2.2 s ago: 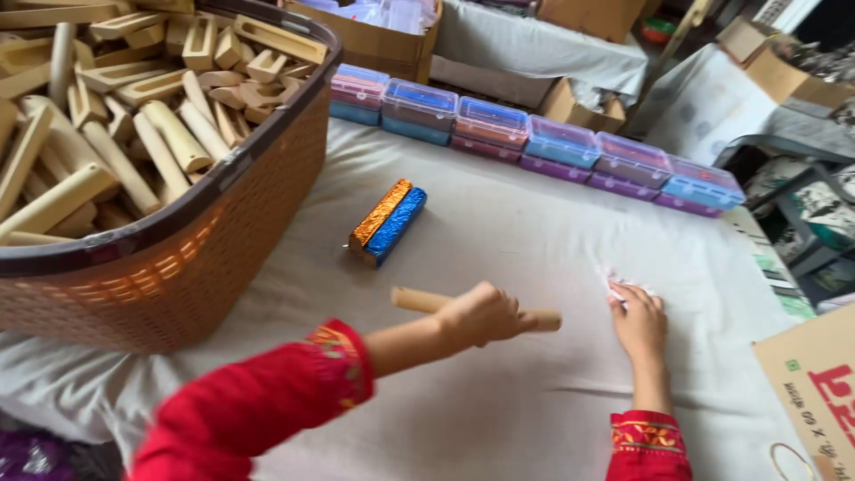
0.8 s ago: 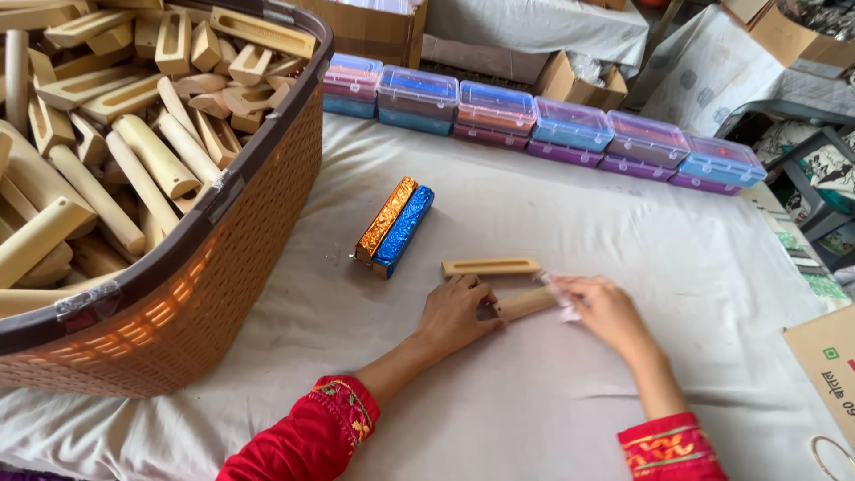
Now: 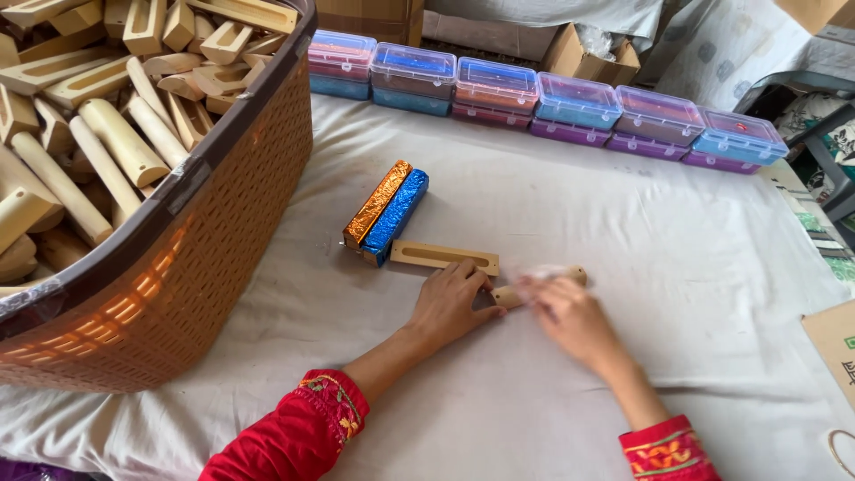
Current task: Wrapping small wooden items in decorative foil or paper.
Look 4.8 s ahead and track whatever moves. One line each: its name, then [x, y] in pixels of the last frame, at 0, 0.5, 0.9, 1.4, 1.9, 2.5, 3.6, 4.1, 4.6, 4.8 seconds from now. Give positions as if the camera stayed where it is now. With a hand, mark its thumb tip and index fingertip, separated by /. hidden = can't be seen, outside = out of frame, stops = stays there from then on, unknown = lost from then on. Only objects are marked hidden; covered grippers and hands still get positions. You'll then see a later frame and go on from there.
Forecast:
small pinkish-white cloth: [541, 279] [542, 279] [574, 275] [558, 271] [553, 274] [557, 273] [548, 278] [543, 274] [539, 274] [509, 291]
right hand: [533, 303]/[519, 282] [543, 299]/[532, 287] [587, 284]/[573, 275] [563, 294]/[561, 285] [568, 292]/[557, 277] [573, 292]/[557, 272] [560, 300]/[545, 281] [558, 300]/[546, 277] [550, 297]/[539, 278] [523, 310]/[508, 291]

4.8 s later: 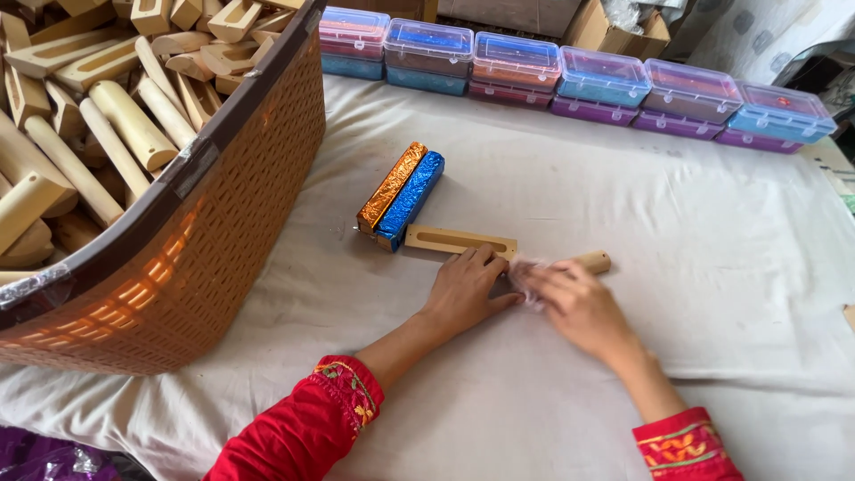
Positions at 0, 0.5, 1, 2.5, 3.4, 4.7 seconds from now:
small pinkish-white cloth: [526, 278] [522, 275] [522, 273] [528, 275] [586, 249] [546, 270]
right hand: [540, 297]/[525, 278] [535, 304]/[515, 277] [528, 301]/[513, 277] [529, 297]/[527, 281] [598, 278]/[583, 258] [557, 285]/[545, 267]

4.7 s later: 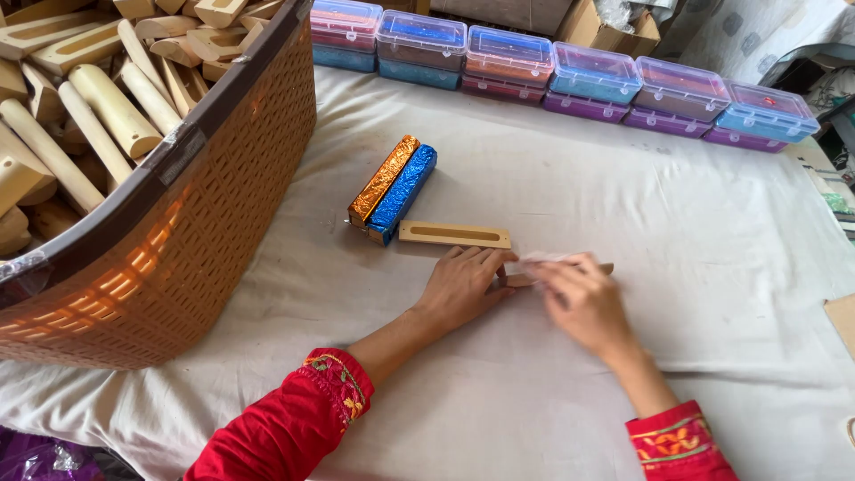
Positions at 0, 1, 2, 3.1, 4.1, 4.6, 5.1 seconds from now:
small pinkish-white cloth: [540, 265] [571, 258] [568, 256] [520, 261] [523, 262] [521, 265] [530, 271]
left hand: [512, 289]/[506, 268] [518, 303]/[504, 272] [514, 294]/[509, 245] [511, 291]/[506, 246] [515, 289]/[508, 245] [515, 292]/[508, 246] [513, 293]/[511, 257]
right hand: [550, 280]/[539, 262] [586, 271]/[576, 260] [578, 276]/[570, 264] [536, 291]/[515, 269] [545, 288]/[520, 274] [551, 284]/[528, 269] [549, 288]/[535, 273]

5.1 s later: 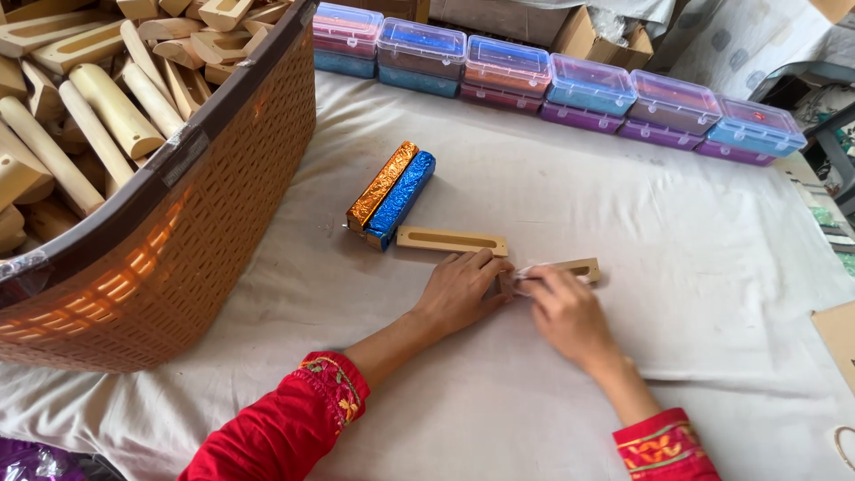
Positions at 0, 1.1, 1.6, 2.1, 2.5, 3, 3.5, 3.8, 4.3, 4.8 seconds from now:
small pinkish-white cloth: [525, 279] [559, 257] [528, 277] [534, 276] [566, 270] [572, 274] [554, 267] [519, 276] [515, 275] [522, 272]
left hand: [508, 301]/[507, 265] [511, 299]/[501, 248] [504, 297]/[501, 251] [509, 299]/[503, 250] [512, 300]/[503, 252] [514, 299]/[506, 251] [511, 296]/[498, 247] [508, 297]/[502, 248] [499, 296]/[490, 248] [503, 298]/[494, 252]
right hand: [544, 296]/[530, 281] [542, 291]/[534, 270] [556, 274]/[546, 253] [545, 292]/[532, 280] [576, 280]/[566, 272] [583, 287]/[570, 274] [567, 283]/[550, 262] [537, 300]/[524, 277] [533, 293]/[524, 276] [536, 288]/[525, 265]

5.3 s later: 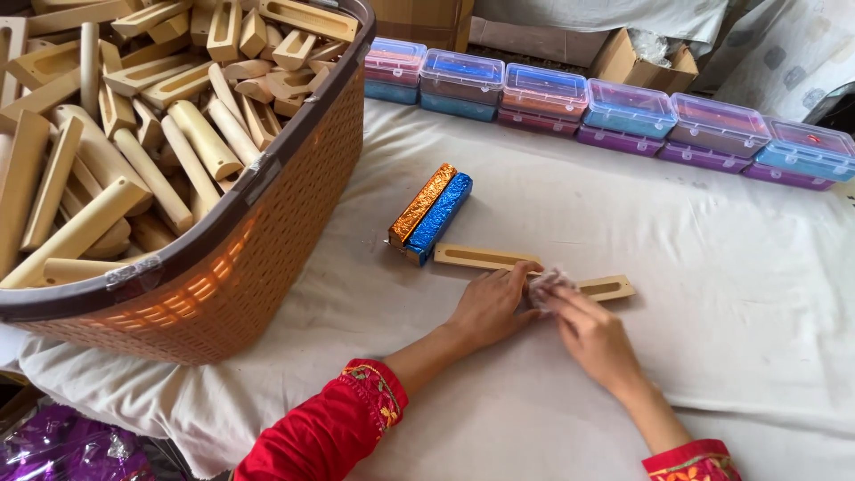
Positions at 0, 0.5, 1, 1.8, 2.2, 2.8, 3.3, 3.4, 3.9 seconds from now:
small pinkish-white cloth: [549, 289] [560, 280] [562, 282] [585, 282] [605, 282] [584, 280] [602, 278] [563, 286] [542, 290]
left hand: [543, 315]/[534, 269] [621, 449]/[676, 448] outside [539, 312]/[538, 272] [540, 315]/[539, 267] [542, 313]/[537, 260] [539, 315]/[536, 264] stops
right hand: [566, 313]/[549, 289] [567, 307]/[553, 283] [569, 305]/[554, 284] [589, 300]/[579, 290] [608, 302]/[600, 289] [599, 302]/[587, 280] [603, 300]/[594, 289] [570, 308]/[564, 298] [560, 315]/[547, 296]

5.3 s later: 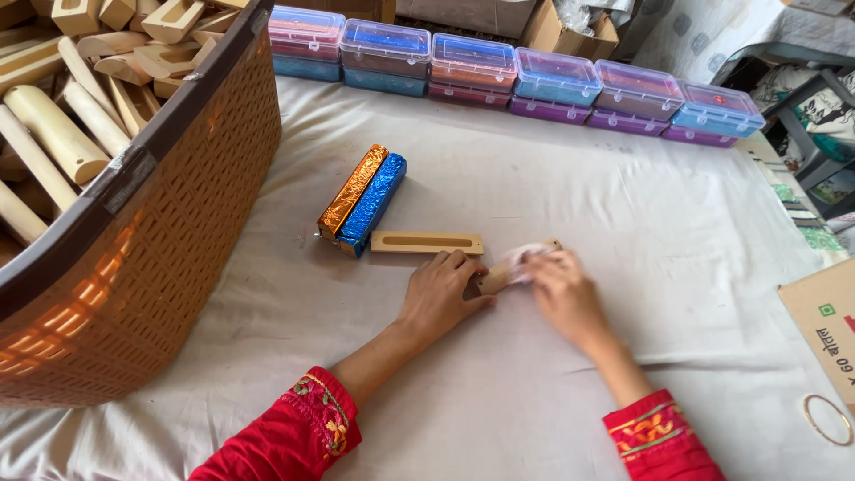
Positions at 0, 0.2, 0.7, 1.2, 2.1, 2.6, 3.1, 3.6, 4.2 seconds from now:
small pinkish-white cloth: [526, 259] [504, 271] [496, 273] [499, 276] [493, 277] [524, 271] [537, 267] [543, 263] [533, 270]
left hand: [492, 303]/[479, 275] [489, 301]/[478, 262] [483, 299]/[475, 267] [486, 299]/[475, 263] [487, 298]/[479, 256] stops
right hand: [540, 278]/[529, 261] [512, 295]/[500, 275] [510, 297]/[493, 286] [513, 297]/[502, 284] [508, 290]/[498, 269] [537, 280]/[526, 267] [549, 278]/[536, 257] [552, 281]/[540, 261] [547, 284]/[535, 265]

